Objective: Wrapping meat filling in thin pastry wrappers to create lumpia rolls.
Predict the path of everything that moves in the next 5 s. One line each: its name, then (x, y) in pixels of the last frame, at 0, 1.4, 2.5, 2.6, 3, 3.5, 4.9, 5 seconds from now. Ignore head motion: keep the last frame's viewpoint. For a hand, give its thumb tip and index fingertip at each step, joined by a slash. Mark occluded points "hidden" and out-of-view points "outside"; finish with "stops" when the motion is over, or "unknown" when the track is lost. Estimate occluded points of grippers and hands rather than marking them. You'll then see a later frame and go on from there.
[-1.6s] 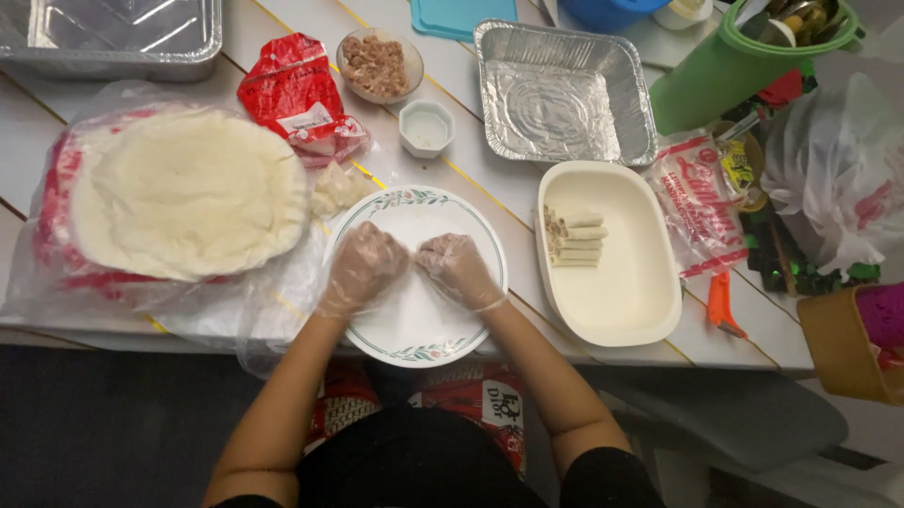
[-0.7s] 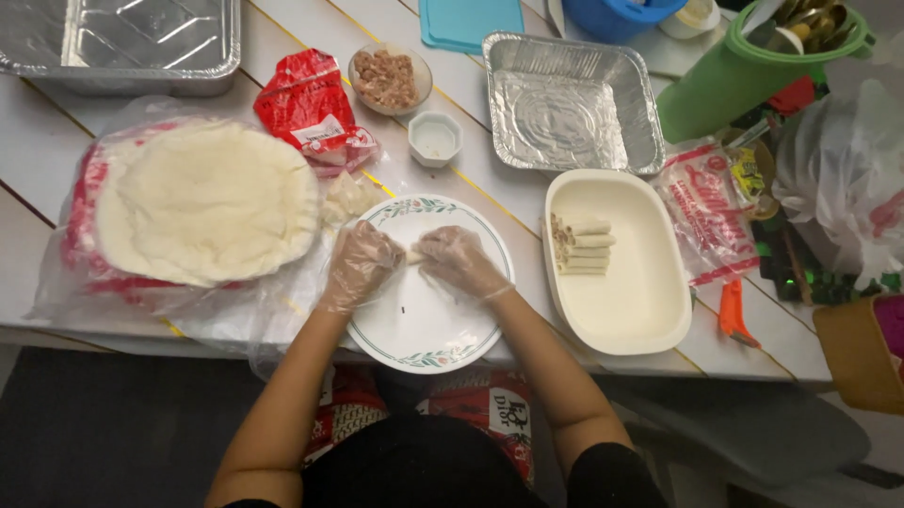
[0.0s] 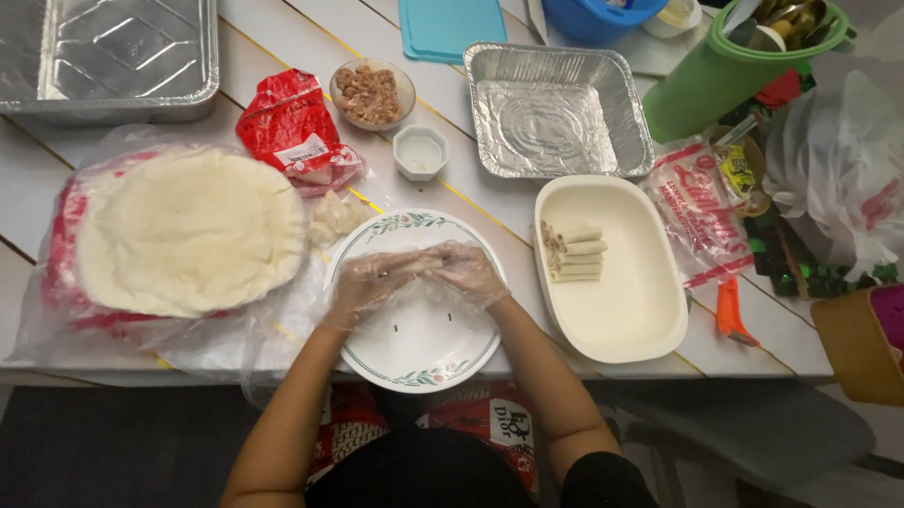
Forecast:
left hand: (418, 279)/(418, 254) (421, 284)/(416, 268) (409, 278)/(408, 269) stops

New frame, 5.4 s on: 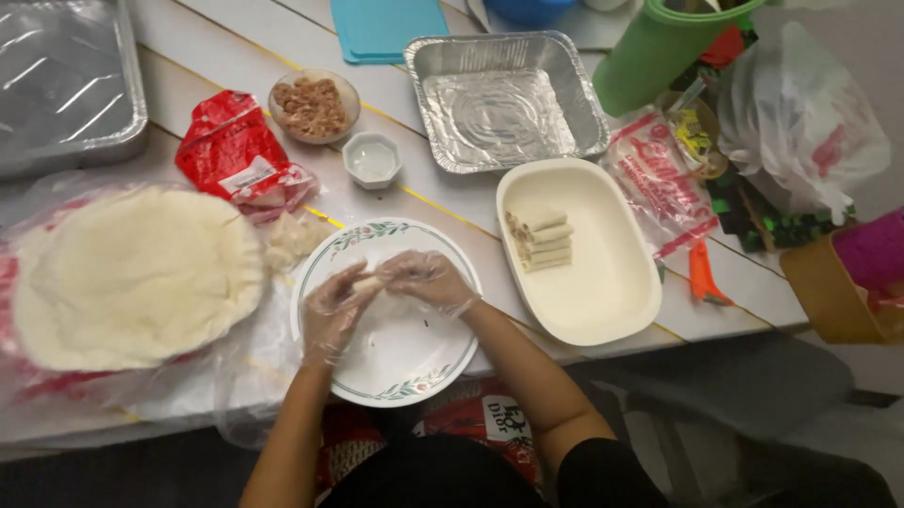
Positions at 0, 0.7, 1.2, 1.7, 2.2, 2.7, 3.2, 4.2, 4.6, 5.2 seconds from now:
rolled lumpia: (369, 284) (374, 274) (378, 280) (376, 291) (373, 295) (398, 293) (561, 271) (556, 266) stops
left hand: (376, 292)/(365, 269) (367, 283)/(359, 278) (371, 289)/(365, 278) (367, 298)/(363, 287) (363, 304)/(359, 289) (395, 304)/(387, 292) (327, 257)/(324, 249) (331, 261)/(331, 251) (300, 231)/(299, 208) (232, 231)/(201, 231)
right hand: (384, 291)/(384, 274) (383, 288)/(387, 266) (381, 294)/(384, 275) (382, 302)/(383, 286) (391, 298)/(390, 284) (412, 301)/(413, 284) (578, 273)/(576, 259) (593, 266)/(593, 256) (525, 262)/(531, 262) (184, 269)/(154, 266)

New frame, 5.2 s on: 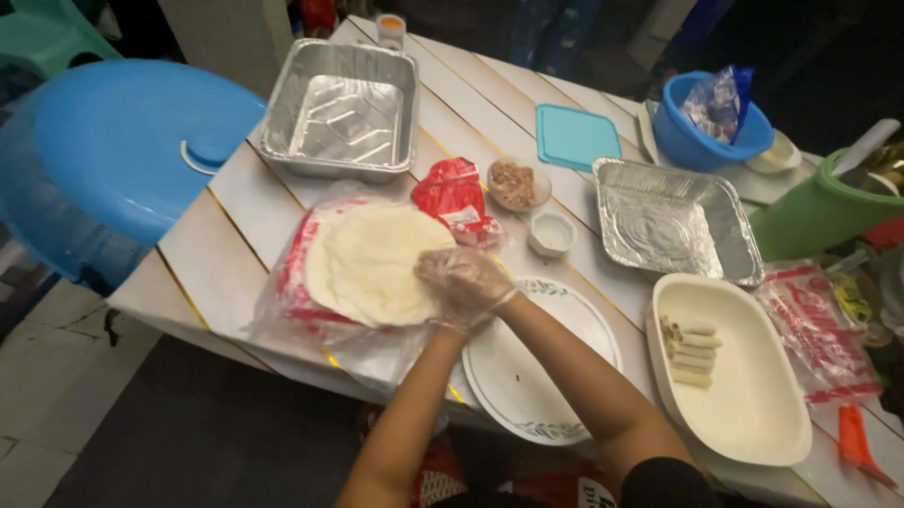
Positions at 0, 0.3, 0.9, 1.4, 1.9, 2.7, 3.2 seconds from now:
thin pastry wrapper: (386, 261) (392, 257) (401, 248) (545, 308) (545, 305) (526, 307) (573, 325)
left hand: (452, 251)/(430, 245) (446, 243)/(431, 245) (449, 247)/(444, 247) (507, 272)/(517, 266) (541, 316)/(533, 269) (479, 289)/(482, 281) (552, 294)/(555, 292)
right hand: (440, 264)/(428, 254) (429, 261)/(423, 255) (428, 247)/(429, 243) (562, 256)/(565, 261) (580, 265)/(578, 265) (588, 264)/(583, 264) (642, 328)/(628, 321)

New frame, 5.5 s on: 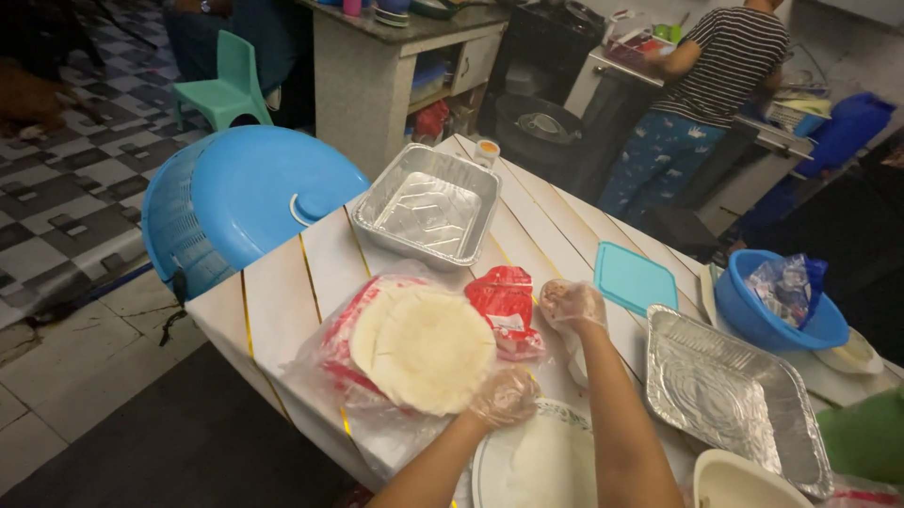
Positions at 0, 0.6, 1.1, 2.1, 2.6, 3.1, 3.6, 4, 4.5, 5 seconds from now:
portion of meat filling: hidden hidden (554, 301) (604, 421) (569, 491) (555, 501) (554, 500) (561, 505) (562, 500) (557, 496)
left hand: (520, 379)/(512, 387) (519, 381)/(505, 399) (532, 405)/(530, 391) (538, 405)/(535, 395) (532, 476)/(536, 464) outside/(542, 505) (548, 507)/(545, 499) outside/(557, 501) outside/(562, 495) outside/(556, 495)
right hand: (551, 307)/(558, 302) (556, 302)/(570, 305) (569, 315)/(577, 309) (610, 433)/(607, 410) (565, 500)/(572, 491) outside/(562, 505) outside/(557, 502) outside outside/(566, 501) outside/(560, 507)

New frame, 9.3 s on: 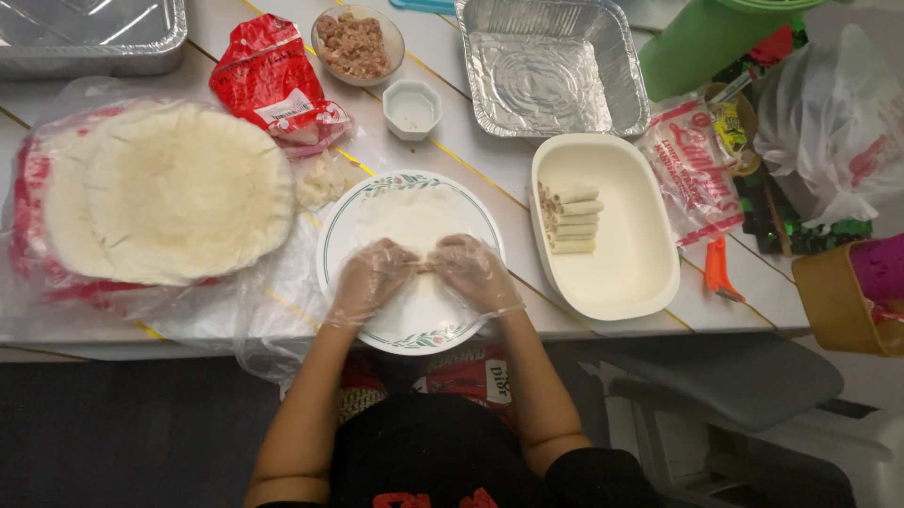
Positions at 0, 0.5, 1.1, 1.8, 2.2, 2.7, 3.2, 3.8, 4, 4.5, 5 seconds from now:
left hand: (418, 272)/(417, 263) (418, 269)/(418, 265) (408, 272)/(408, 267) (406, 269)/(407, 268) (413, 269)/(405, 262) (407, 267)/(407, 261) (406, 266)/(406, 262) (325, 251)/(327, 241) (327, 251)/(332, 241) (338, 260)/(341, 248) (357, 268)/(369, 256)
right hand: (433, 273)/(429, 262) (432, 273)/(429, 264) (428, 274)/(426, 266) (439, 264)/(435, 266) (425, 267)/(427, 262) (417, 277)/(415, 264) (427, 269)/(421, 267) (380, 280)/(378, 276) (377, 287)/(377, 274) (389, 271)/(394, 267) (404, 258)/(402, 245)

